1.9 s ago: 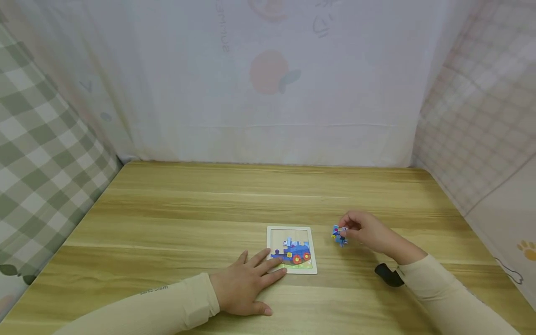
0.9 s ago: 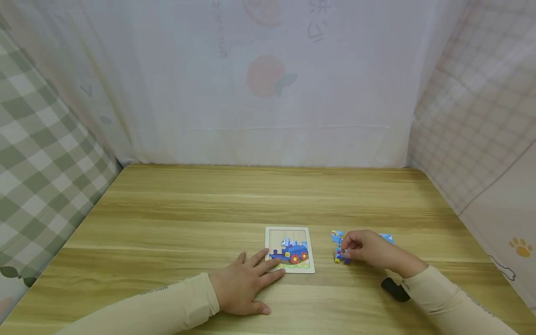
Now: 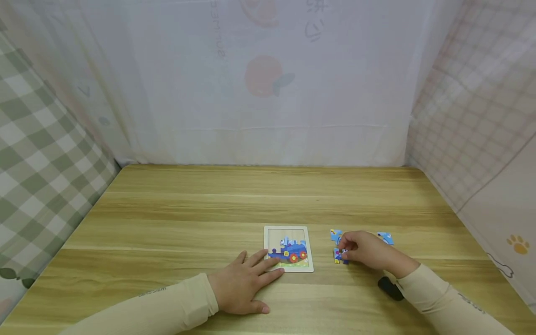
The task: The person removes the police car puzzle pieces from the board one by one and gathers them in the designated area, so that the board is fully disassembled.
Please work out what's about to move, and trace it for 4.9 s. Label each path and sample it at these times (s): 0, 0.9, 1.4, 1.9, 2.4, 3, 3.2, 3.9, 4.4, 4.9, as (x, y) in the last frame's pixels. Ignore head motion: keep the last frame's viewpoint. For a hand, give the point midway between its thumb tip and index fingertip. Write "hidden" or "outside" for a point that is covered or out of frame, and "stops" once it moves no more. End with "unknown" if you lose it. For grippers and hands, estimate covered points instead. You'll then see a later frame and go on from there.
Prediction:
right hand: (347, 256) (343, 246) (312, 239) (292, 241) (291, 247) stops

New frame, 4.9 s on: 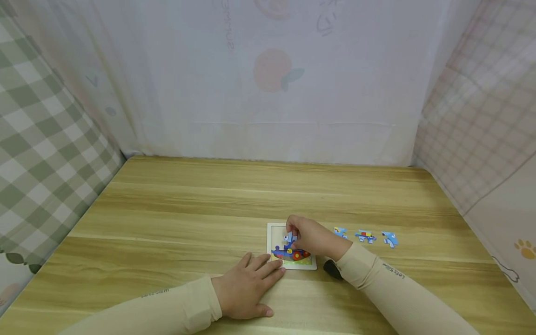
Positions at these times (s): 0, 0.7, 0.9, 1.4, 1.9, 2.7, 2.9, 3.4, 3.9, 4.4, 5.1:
blue puzzle piece with cartoon eye: (290, 242) (304, 232) (318, 232) (346, 239) (368, 253) (371, 259) (371, 259) (371, 260) (370, 262) (370, 262) hidden
right hand: (295, 243) (309, 230) (324, 228) (354, 236) (372, 248) (374, 255) (373, 255) (372, 256) (364, 246) (335, 240) (310, 242)

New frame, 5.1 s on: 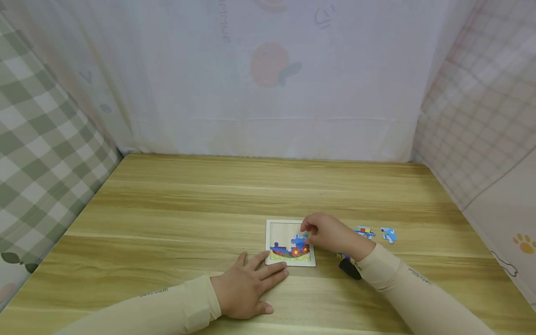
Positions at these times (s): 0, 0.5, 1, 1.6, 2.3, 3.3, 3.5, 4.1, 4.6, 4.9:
blue puzzle piece with red edge: (301, 241) (300, 241) (299, 241) (299, 240) (299, 241) (300, 243) (300, 243) (300, 239) (313, 231) (326, 228)
right hand: (309, 239) (304, 242) (304, 244) (304, 244) (304, 240) (306, 246) (306, 246) (303, 243) (314, 235) (328, 234)

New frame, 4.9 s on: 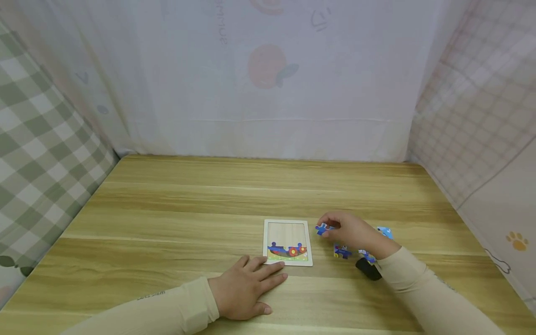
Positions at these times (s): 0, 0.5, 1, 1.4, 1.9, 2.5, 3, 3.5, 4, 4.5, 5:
blue puzzle piece with red edge: (324, 228) (341, 227) (364, 229) (379, 237) (389, 247) (392, 254) stops
right hand: (327, 233) (352, 229) (376, 228) (386, 236) (394, 247) (397, 255) (396, 257) (396, 258) (380, 241) (348, 228) (315, 234)

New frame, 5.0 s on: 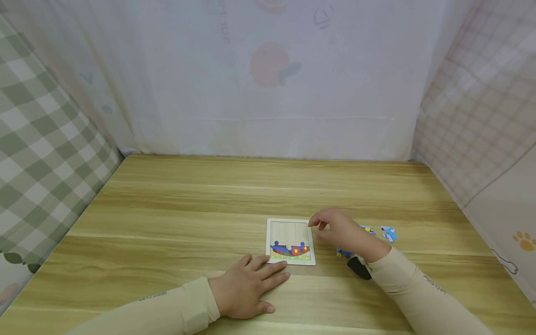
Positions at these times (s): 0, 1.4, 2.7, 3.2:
right hand: (318, 233) (281, 250) (283, 251) unknown

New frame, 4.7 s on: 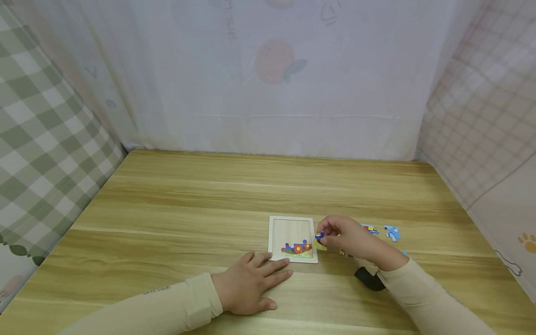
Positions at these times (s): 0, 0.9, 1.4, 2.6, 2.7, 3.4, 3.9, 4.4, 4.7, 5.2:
blue and green corner puzzle piece: (322, 240) (344, 263) (349, 272) (351, 274) (351, 274) (351, 275) hidden hidden hidden hidden
right hand: (325, 239) (348, 260) (352, 269) (353, 273) (352, 271) (322, 246) (301, 249) (297, 253) stops

